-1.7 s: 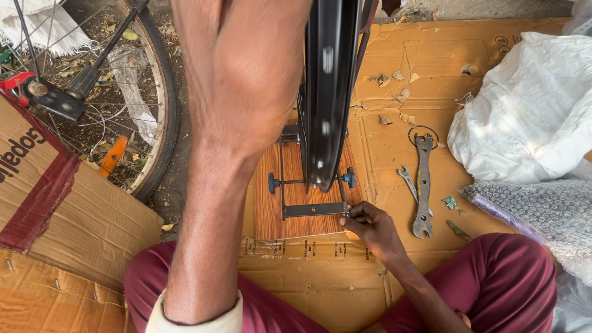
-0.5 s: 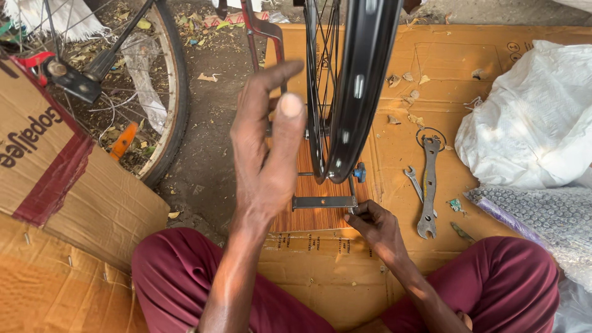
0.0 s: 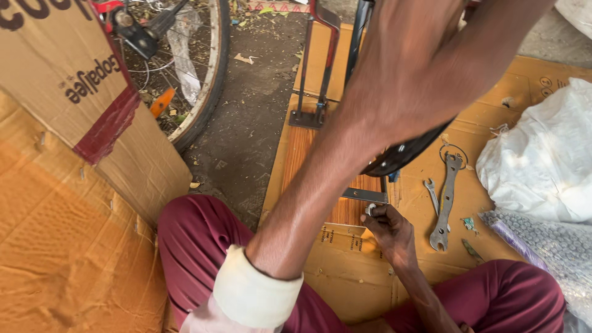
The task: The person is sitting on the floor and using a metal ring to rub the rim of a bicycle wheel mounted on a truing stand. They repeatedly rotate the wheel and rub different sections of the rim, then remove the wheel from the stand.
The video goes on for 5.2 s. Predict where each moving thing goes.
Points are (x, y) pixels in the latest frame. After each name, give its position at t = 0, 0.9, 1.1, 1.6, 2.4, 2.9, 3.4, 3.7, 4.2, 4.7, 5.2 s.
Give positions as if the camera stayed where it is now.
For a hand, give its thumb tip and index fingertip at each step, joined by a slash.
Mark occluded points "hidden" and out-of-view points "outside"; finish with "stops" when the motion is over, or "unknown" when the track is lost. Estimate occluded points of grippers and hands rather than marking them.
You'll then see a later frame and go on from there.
black spoked bicycle wheel without tyre: (398, 79) (411, 93) (414, 93) (393, 85) (412, 78) (413, 89) (409, 70) (417, 70) (420, 61) (392, 65) (369, 63)
small silver metal ring (spoke key): (372, 210) (365, 215) (365, 216) (363, 218) (363, 218) (364, 218) (363, 217) (363, 217) (363, 217) (386, 210) (410, 166)
left hand: (530, 2)/outside (436, 69)/(431, 6) (482, 13)/(470, 15) (441, 91)/(449, 71) (400, 169)/(367, 181) (455, 2)/(426, 7) (455, 100)/(439, 73) (431, 130)/(426, 100) (413, 136)/(387, 146) (320, 195)/(333, 161) (349, 185)/(345, 182)
right hand: (364, 218)/(370, 218) (358, 224)/(365, 223) (358, 224)/(364, 223) (356, 225)/(362, 224) (358, 226)/(363, 225) (356, 225)/(363, 223) (357, 224)/(363, 224) (357, 225)/(361, 224) (356, 225)/(362, 226) (380, 220)/(384, 218) (404, 182)/(425, 156)

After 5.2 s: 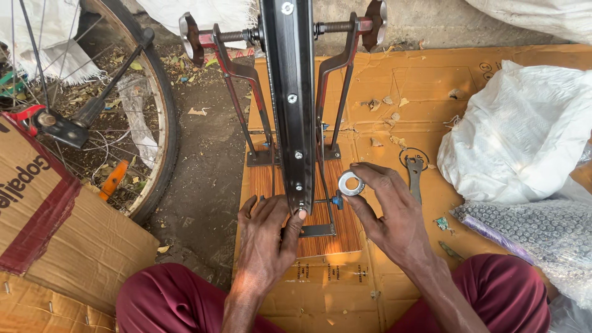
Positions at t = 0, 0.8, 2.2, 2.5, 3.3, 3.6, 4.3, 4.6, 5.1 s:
black spoked bicycle wheel without tyre: (291, 97) (300, 36) (301, 28) (300, 26) (302, 20) (303, 27) (301, 19) stops
small silver metal ring (spoke key): (351, 183) (282, 3) hidden (295, 12) (289, 6) (286, 3) (282, 2) (281, 1) hidden
left hand: (301, 213)/(299, 209) (302, 187)/(298, 157) (303, 170)/(297, 143) (301, 172)/(304, 152) (308, 168)/(302, 186) (309, 165)/(307, 183) (311, 150)/(305, 170) (310, 150)/(306, 171) (316, 141)/(315, 164)
right hand: (349, 198)/(360, 171) outside (316, 15)/outside (313, 29)/(301, 8) outside/(327, 30) (299, 38)/(335, 25) outside (265, 12)/(326, 8) (318, 1)/outside

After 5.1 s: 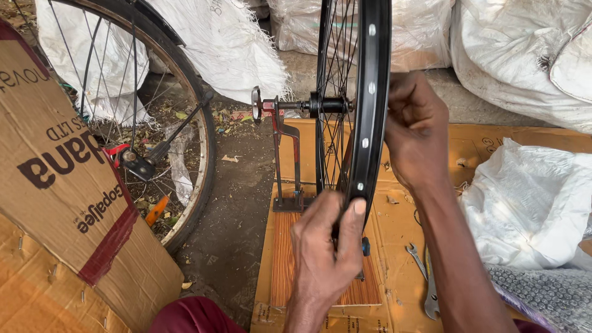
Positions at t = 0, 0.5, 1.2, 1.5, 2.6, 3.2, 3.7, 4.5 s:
black spoked bicycle wheel without tyre: (353, 111) (357, 111) (353, 112) (354, 106) (353, 119) (358, 162) (359, 158) (357, 183)
small silver metal ring (spoke key): hidden hidden hidden hidden (346, 118) (384, 271) (382, 294) (381, 292)
left hand: (360, 202)/(357, 221) (359, 200)/(359, 181) (356, 203)/(356, 186) (360, 183)/(345, 151) (355, 203)/(339, 180) (379, 79)/(382, 82) (280, 215)/(301, 211) (326, 203)/(336, 191)
right hand: (369, 101)/(387, 101) (397, 78)/(357, 84) (354, 109)/(390, 115) (362, 120)/(372, 102) (352, 127)/(364, 122) (378, 272)/(377, 282) (375, 297)/(377, 306) (374, 295)/(378, 310)

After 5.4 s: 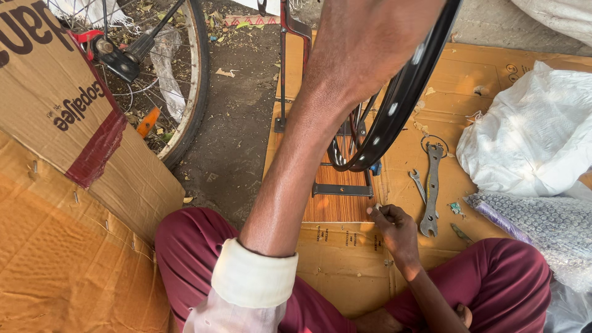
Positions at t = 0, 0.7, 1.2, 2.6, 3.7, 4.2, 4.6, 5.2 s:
black spoked bicycle wheel without tyre: (387, 74) (380, 69) (380, 68) (385, 63) (390, 55) (345, 58) (338, 51) outside
small silver metal ring (spoke key): (377, 208) (377, 207) (376, 206) (376, 205) (377, 208) (413, 169) (400, 145) (399, 70)
left hand: outside/(412, 4) (309, 84)/(326, 81) (394, 101)/(370, 95) (426, 45)/(393, 81) (358, 83)/(356, 64) (330, 182)/(330, 159) (333, 178)/(326, 155) (368, 135)/(364, 126)
right hand: (370, 210)/(374, 224) (371, 209)/(372, 220) (371, 208)/(373, 220) (371, 207)/(374, 221) (371, 209)/(374, 217) (400, 181)/(416, 173) (384, 163)/(419, 133) (394, 20)/outside

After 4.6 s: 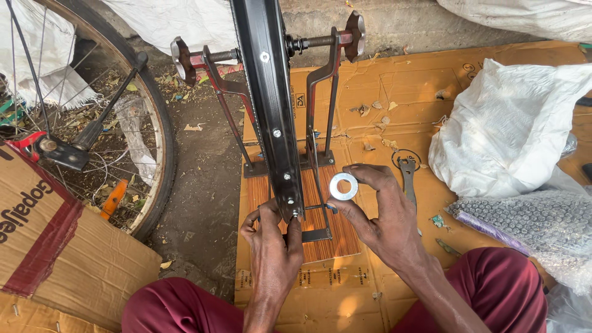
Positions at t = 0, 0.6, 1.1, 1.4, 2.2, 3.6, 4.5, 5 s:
black spoked bicycle wheel without tyre: (273, 102) (281, 63) (266, 45) (273, 47) (275, 42) (275, 42) (268, 43) (275, 44)
small silver metal ring (spoke key): (343, 186) (308, 125) (254, 32) (254, 30) (255, 25) hidden hidden hidden
left hand: (295, 224)/(283, 202) (295, 192)/(291, 183) (285, 153)/(280, 140) (289, 159)/(287, 150) (294, 164)/(291, 153) (293, 155)/(295, 146) (289, 146)/(268, 117) (296, 154)/(293, 152)
right hand: (334, 205)/(357, 172) (289, 83)/(290, 47) (265, 28)/(272, 4) (241, 19)/(298, 45) outside/(263, 14) outside (291, 55)/(287, 31) (255, 70)/(289, 38)

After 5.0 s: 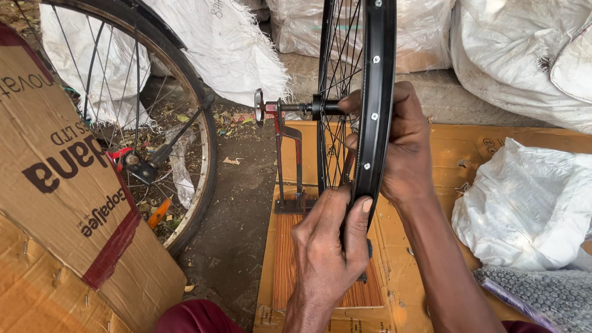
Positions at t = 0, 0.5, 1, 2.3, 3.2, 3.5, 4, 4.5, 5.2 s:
black spoked bicycle wheel without tyre: (357, 113) (356, 113) (356, 114) hidden (359, 185) (358, 188) (362, 180) (367, 173) (366, 176)
small silver metal ring (spoke key): hidden hidden hidden (400, 273) (376, 304) stops
left hand: (361, 200)/(357, 199) (363, 183)/(355, 172) (360, 198)/(357, 209) unknown
right hand: (346, 131)/(374, 112) (356, 99)/(374, 103) (392, 101)/(356, 105) (395, 273)/(398, 282) (366, 312)/(371, 311) stops

